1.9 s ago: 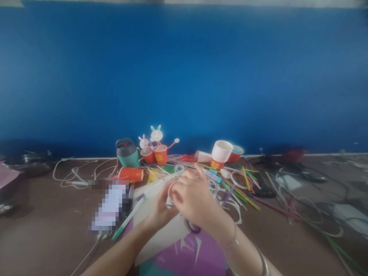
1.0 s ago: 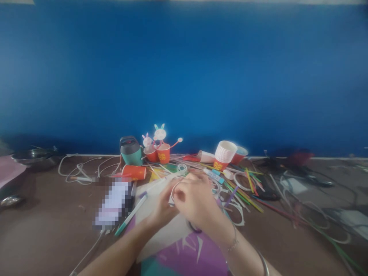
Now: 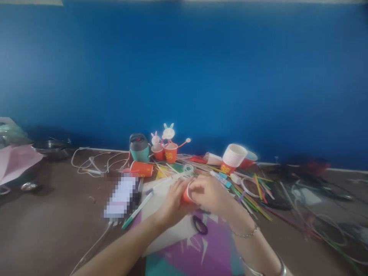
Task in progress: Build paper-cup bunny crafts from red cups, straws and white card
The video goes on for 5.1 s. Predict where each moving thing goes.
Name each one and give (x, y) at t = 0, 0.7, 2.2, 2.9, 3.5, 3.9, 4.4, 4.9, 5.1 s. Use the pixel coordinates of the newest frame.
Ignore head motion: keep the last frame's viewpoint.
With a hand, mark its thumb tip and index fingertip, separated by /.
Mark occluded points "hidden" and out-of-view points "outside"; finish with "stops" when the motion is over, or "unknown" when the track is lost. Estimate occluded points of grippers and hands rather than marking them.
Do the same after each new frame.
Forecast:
red paper cup with orange straws: (187, 194) (186, 193) (184, 192) (183, 193) (187, 195) (181, 184) (185, 186) (187, 191) (188, 191)
left hand: (196, 206)/(193, 179) (196, 204)/(192, 177) (192, 200)/(192, 180) (189, 198)/(186, 181) (199, 205)/(196, 187) (192, 190)/(185, 174) (193, 198)/(186, 176) (195, 203)/(194, 187) (195, 203)/(194, 185)
right hand: (195, 193)/(194, 202) (191, 194)/(197, 199) (191, 189)/(188, 185) (188, 189)/(184, 194) (191, 178)/(186, 167) (195, 185)/(195, 181) (200, 184)/(196, 187) (200, 186)/(200, 182) (206, 192)/(203, 189)

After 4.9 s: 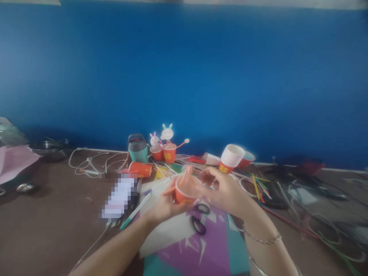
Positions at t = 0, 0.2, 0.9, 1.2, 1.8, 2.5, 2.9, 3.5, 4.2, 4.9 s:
red paper cup with orange straws: (186, 192) (186, 192) (188, 200) (186, 198) (185, 193) (182, 187) (182, 188) (180, 187) (182, 190) (181, 191)
left hand: (193, 204)/(193, 187) (193, 203)/(192, 185) (187, 213)/(194, 192) (187, 219)/(194, 195) (190, 208)/(191, 183) (189, 198)/(182, 176) (190, 199)/(183, 178) (188, 196)/(184, 177) (184, 201)/(186, 181) (187, 201)/(184, 182)
right hand: (198, 186)/(198, 182) (204, 192)/(201, 190) (196, 188)/(192, 176) (190, 185)/(190, 176) (188, 186)/(189, 174) (189, 178)/(191, 170) (196, 185)/(192, 176) (188, 186)/(186, 174) unknown

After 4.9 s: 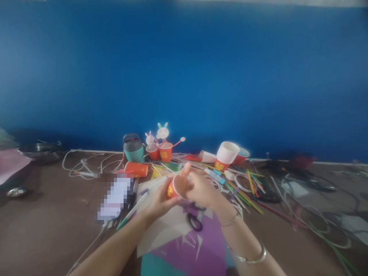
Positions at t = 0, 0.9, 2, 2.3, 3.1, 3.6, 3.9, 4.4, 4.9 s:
red paper cup with orange straws: (177, 189) (174, 183) (177, 185) (177, 186) (183, 194) (185, 197) (173, 181) (180, 180) (187, 178)
left hand: (183, 198)/(180, 180) (179, 188)/(174, 175) unknown
right hand: (183, 195)/(182, 184) (186, 186)/(180, 169) (191, 179)/(187, 174) (184, 172)/(183, 175) (183, 174)/(184, 181) (184, 174)/(186, 182) (203, 163)/(200, 157) (188, 164)/(185, 165) (195, 161)/(192, 161)

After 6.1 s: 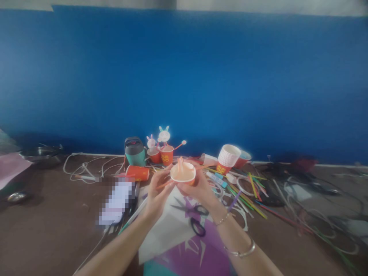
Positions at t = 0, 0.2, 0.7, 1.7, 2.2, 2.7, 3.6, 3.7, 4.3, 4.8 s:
red paper cup with orange straws: (183, 177) (182, 179) (181, 186) (184, 186) (191, 198) (189, 189) (187, 189) (187, 190) (182, 196) (182, 199)
left hand: (173, 183)/(169, 172) (173, 184)/(170, 166) (169, 179)/(172, 170) (171, 179)/(173, 173) (178, 200)/(176, 198) (183, 192)/(178, 193) (183, 195)/(180, 196) (182, 192)/(179, 193) (170, 176)/(176, 172) (174, 178)/(185, 175)
right hand: (178, 183)/(185, 163) (176, 188)/(183, 163) (185, 177)/(184, 170) (177, 185)/(177, 169) (186, 204)/(176, 182) unknown

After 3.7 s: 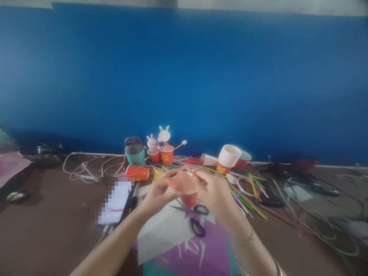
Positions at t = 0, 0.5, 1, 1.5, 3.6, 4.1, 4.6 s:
red paper cup with orange straws: (187, 190) (182, 197) (183, 200) (183, 203) (178, 183) stops
short red cup bunny craft: (137, 173) (137, 173) (137, 173) (137, 173) (136, 172) (139, 166) (146, 163)
left hand: (182, 192)/(179, 194) (170, 176)/(176, 172) (174, 178)/(185, 175) (175, 178)/(185, 180) (142, 169)/(144, 171) (151, 168)/(147, 170) (156, 168)/(141, 168)
right hand: (197, 177)/(191, 180) (191, 174)/(189, 181) (188, 177)/(189, 189) (187, 177)/(184, 185) (178, 185)/(182, 180) stops

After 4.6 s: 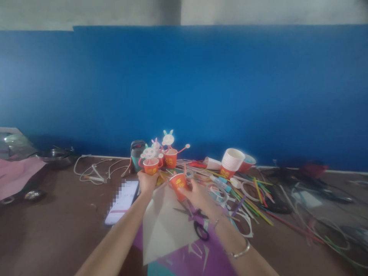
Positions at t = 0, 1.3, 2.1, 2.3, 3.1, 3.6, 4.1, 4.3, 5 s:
left hand: (160, 171)/(146, 171) (149, 157)/(140, 148) (167, 141)/(164, 142) (167, 141)/(165, 142) (168, 141)/(164, 141) (168, 141)/(166, 142) (166, 142)/(166, 142) (163, 136)/(163, 132) (181, 189)/(177, 181)
right hand: (182, 188)/(184, 181) (188, 174)/(188, 175) (173, 142)/(176, 146) (172, 143)/(173, 144) (173, 142)/(172, 145) (173, 143)/(175, 146) (176, 142)/(176, 142) (187, 146)/(185, 146) (177, 190)/(181, 177)

